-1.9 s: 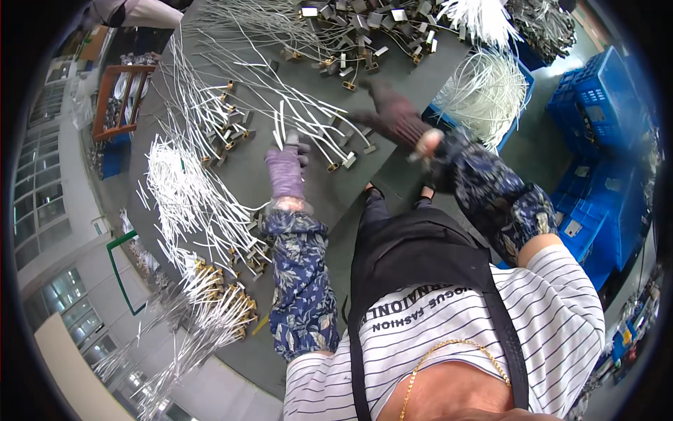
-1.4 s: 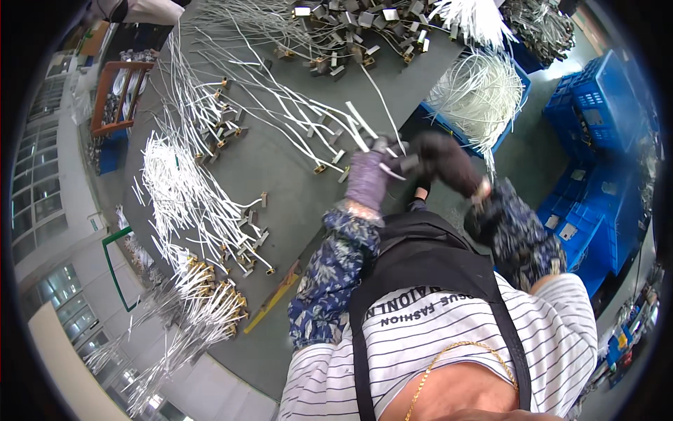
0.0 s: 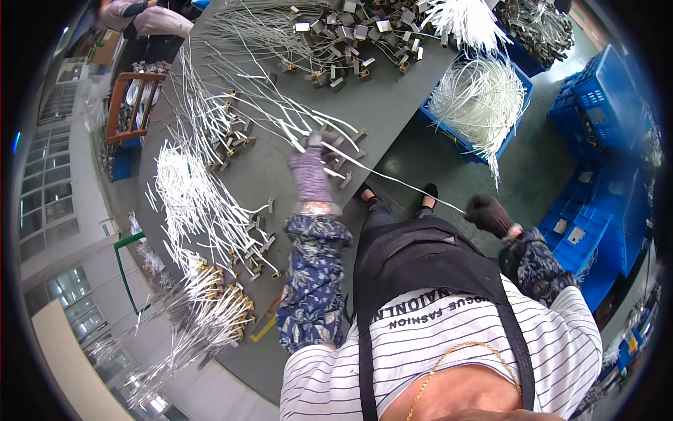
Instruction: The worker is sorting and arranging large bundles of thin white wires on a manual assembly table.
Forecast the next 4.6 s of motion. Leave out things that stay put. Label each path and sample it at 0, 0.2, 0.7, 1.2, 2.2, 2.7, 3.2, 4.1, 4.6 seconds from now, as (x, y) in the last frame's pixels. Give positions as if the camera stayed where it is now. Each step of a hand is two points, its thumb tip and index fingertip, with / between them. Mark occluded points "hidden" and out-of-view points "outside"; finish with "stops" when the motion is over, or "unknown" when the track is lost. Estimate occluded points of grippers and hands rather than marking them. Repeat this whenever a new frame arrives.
small bunch of white sleeves: (300, 144) (331, 143) (294, 148) (327, 117) (331, 143) (302, 138) (350, 118) hidden hidden
thin wire with metal connector: (373, 172) (304, 117) hidden hidden hidden hidden hidden hidden hidden
thin wire with metal connector: hidden hidden hidden (399, 164) (308, 123) hidden hidden hidden hidden
thin wire with metal connector: hidden hidden hidden hidden hidden hidden (395, 157) (387, 175) (329, 156)
left hand: (335, 142)/(339, 145) (344, 142)/(345, 148) (301, 147)/(309, 146) (338, 113)/(347, 113) (337, 135)/(343, 141) (303, 138)/(317, 139) (367, 123)/(368, 118) (304, 116)/(312, 113) (329, 153)/(337, 150)
right hand: (465, 213)/(468, 213) (382, 178)/(379, 154) (365, 84)/(364, 72) (491, 255)/(495, 256) (379, 179)/(377, 150) (363, 81)/(371, 68) (480, 245)/(482, 249) (491, 243)/(494, 247) (432, 202)/(436, 205)

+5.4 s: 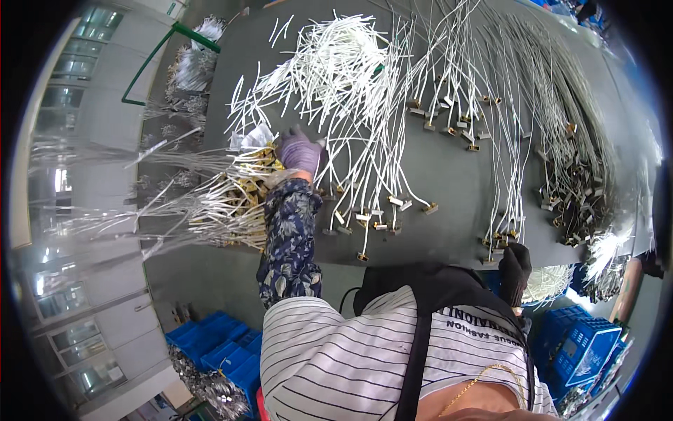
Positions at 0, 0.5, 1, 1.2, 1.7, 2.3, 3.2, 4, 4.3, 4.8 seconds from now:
thick bundle of white sleeves: hidden hidden (314, 75) (310, 87) (294, 101) (282, 69) hidden (443, 205) (461, 253) (511, 271)
left hand: (321, 140)/(299, 129) (334, 88)/(295, 69) (309, 101)/(303, 92) (314, 103)/(304, 100) (315, 111)/(297, 115) (304, 73)/(291, 74) (288, 101)/(285, 98) (450, 215)/(454, 213) (468, 261)/(472, 257) (523, 275)/(523, 268)
right hand: (510, 248)/(511, 247) (502, 244)/(503, 244) (497, 244)/(497, 246) (493, 243)/(495, 239) (492, 239)/(492, 238) (379, 114)/(370, 120) (346, 93)/(340, 84) (439, 163)/(419, 160) (474, 225)/(458, 218) (551, 269)/(534, 256)

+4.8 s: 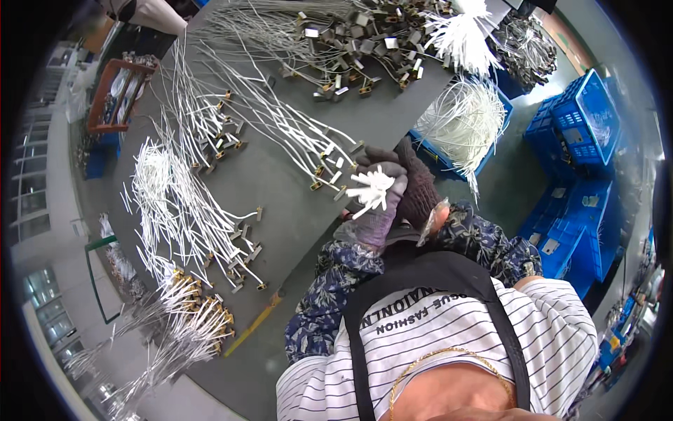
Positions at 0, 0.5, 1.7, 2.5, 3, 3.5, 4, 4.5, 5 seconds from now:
thick bundle of white sleeves: (372, 191) (300, 159) (322, 110) (361, 144) (307, 133) (359, 145) (284, 111) (343, 123) (327, 146)
thin wire with metal connector: hidden hidden (411, 171) (393, 166) (302, 109) hidden hidden hidden hidden
thin wire with metal connector: hidden hidden hidden hidden hidden (382, 111) (390, 167) (382, 159) (313, 124)
left hand: (399, 175)/(395, 168) (319, 166)/(330, 171) (344, 107)/(352, 106) (391, 152)/(394, 157) (330, 149)/(319, 155) (384, 151)/(389, 149) (309, 102)/(314, 102) (376, 139)/(381, 145) (351, 156)/(345, 163)
right hand: (411, 137)/(373, 153) (357, 106)/(364, 89) (485, 263)/(484, 267) (471, 240)/(471, 243) (370, 172)/(363, 140) (417, 173)/(424, 177) (485, 253)/(486, 259) (475, 241)/(476, 245) (385, 191)/(379, 170)

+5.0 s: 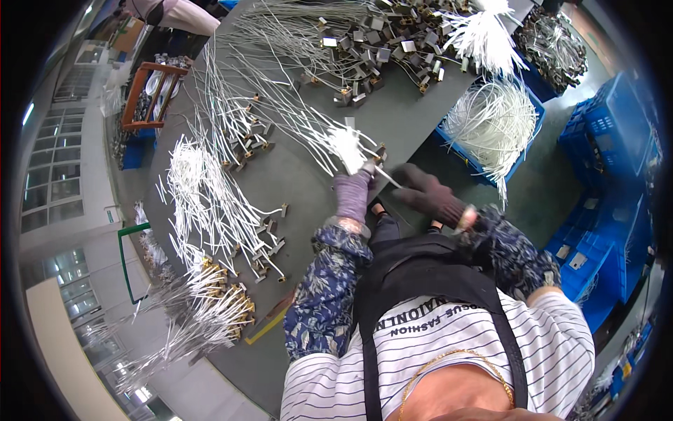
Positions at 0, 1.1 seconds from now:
thick bundle of white sleeves: (347, 149) (304, 113)
left hand: (370, 160)/(365, 166) (328, 104)/(336, 103)
right hand: (399, 197)/(396, 175) (498, 271)/(500, 272)

